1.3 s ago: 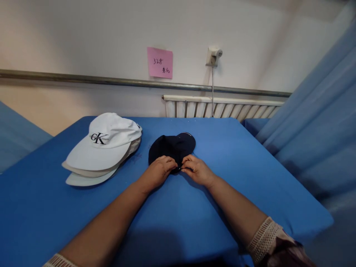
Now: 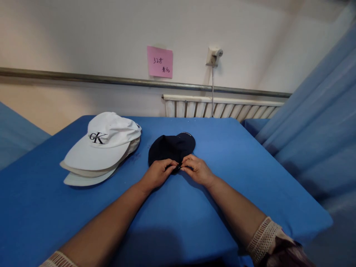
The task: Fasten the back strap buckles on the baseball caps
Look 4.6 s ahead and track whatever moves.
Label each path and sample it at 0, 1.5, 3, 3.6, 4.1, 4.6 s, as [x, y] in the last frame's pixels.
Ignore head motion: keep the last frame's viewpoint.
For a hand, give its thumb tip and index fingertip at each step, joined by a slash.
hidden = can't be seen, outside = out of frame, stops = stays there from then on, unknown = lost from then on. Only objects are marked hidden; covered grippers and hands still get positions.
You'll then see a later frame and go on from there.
left hand: [175, 167]/[178, 167] [178, 169]/[181, 164] [175, 162]/[174, 160] [178, 168]/[177, 163] [177, 167]/[177, 166] [179, 169]/[177, 169]

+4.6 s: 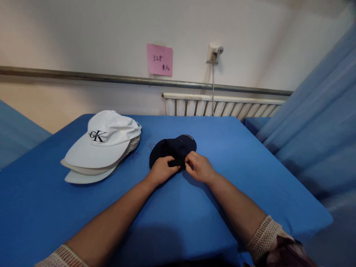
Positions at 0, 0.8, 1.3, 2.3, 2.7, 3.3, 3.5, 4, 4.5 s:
dark navy baseball cap: [173, 151] [175, 150] [176, 154] [178, 154] [177, 155] [180, 157] [180, 158] [177, 158] [172, 164]
left hand: [179, 167]/[177, 168] [176, 169]/[178, 166] [170, 181]/[176, 171] [167, 175]/[169, 170] [167, 172]/[168, 173] [182, 185]/[186, 187] [171, 169]/[173, 165] [170, 166]/[174, 160] [160, 159]/[162, 154]
right hand: [188, 165]/[185, 165] [188, 166]/[189, 165] [187, 175]/[191, 170] [181, 176]/[184, 174] [181, 176]/[184, 178] [181, 171]/[187, 173] [184, 164]/[191, 168] [174, 181]/[176, 184] [184, 166]/[183, 165]

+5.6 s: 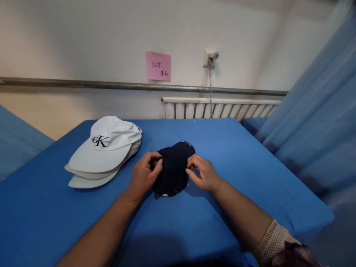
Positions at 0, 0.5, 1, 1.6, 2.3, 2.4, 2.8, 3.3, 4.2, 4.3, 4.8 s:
left hand: [162, 161]/[161, 158] [161, 161]/[162, 156] [170, 179]/[168, 180] [165, 173]/[164, 177] [162, 171]/[162, 172] [162, 170]/[161, 172] [164, 168]/[164, 170] [161, 175]/[163, 170] [154, 165]/[152, 168] [155, 169]/[152, 173] [160, 185]/[152, 189]

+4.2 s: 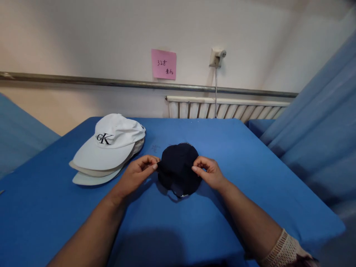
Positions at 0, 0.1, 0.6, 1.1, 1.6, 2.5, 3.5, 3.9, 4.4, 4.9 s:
dark navy baseball cap: [179, 169] [178, 170] [179, 170] [179, 173] [181, 172] [182, 176] [182, 177] [182, 176] [183, 176] [180, 177]
left hand: [157, 164]/[155, 168] [158, 169]/[154, 173] [163, 186]/[154, 189] [164, 199]/[159, 202] [172, 193]/[175, 191] [171, 172]/[172, 170] [171, 183]/[174, 183] [171, 180]/[177, 180] [172, 184]/[176, 183] [168, 175]/[172, 179]
right hand: [193, 168]/[196, 171] [194, 167]/[196, 172] [193, 169]/[195, 174] [192, 170]/[194, 174] [191, 172]/[192, 175] [191, 206]/[189, 200] [197, 172]/[195, 173] [202, 167]/[200, 168] stops

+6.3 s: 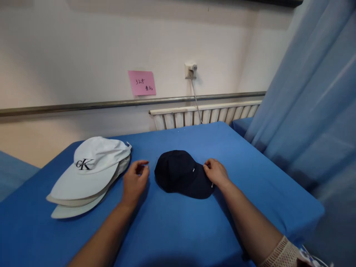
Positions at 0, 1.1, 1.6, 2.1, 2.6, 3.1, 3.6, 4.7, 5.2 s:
dark navy baseball cap: [182, 174] [208, 124] [214, 125] stops
white CK baseball cap: [92, 167] [92, 167] [92, 167] [92, 167] [92, 167] [89, 169] hidden [175, 171] [181, 160]
left hand: [150, 165]/[149, 162] [190, 192]/[192, 195] [186, 193]/[187, 196] [186, 192]/[188, 195] [177, 190]/[180, 191] [96, 194]/[77, 182] unknown
right hand: [205, 165]/[205, 166] [225, 131]/[228, 135] [225, 127]/[224, 128] [226, 131]/[225, 132] [176, 173]/[176, 170] [170, 187]/[168, 185] [168, 189]/[164, 188] [191, 157]/[194, 162] [193, 157]/[195, 165]

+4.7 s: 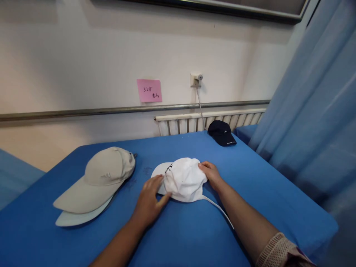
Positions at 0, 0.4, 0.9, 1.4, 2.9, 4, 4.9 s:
white CK baseball cap: [181, 179] [187, 167] [186, 167] [183, 168] [176, 171] stops
left hand: [168, 193]/[165, 178] [160, 172]/[164, 164] [187, 204]/[194, 199] [168, 189]/[167, 194] [162, 194]/[168, 189] [174, 199]/[176, 191] [176, 203]/[180, 194]
right hand: [198, 164]/[201, 169] [201, 164]/[203, 173] [199, 166]/[200, 174] [191, 179]/[188, 174] [186, 180]/[188, 185] [177, 197]/[177, 190] [180, 201]/[179, 196]

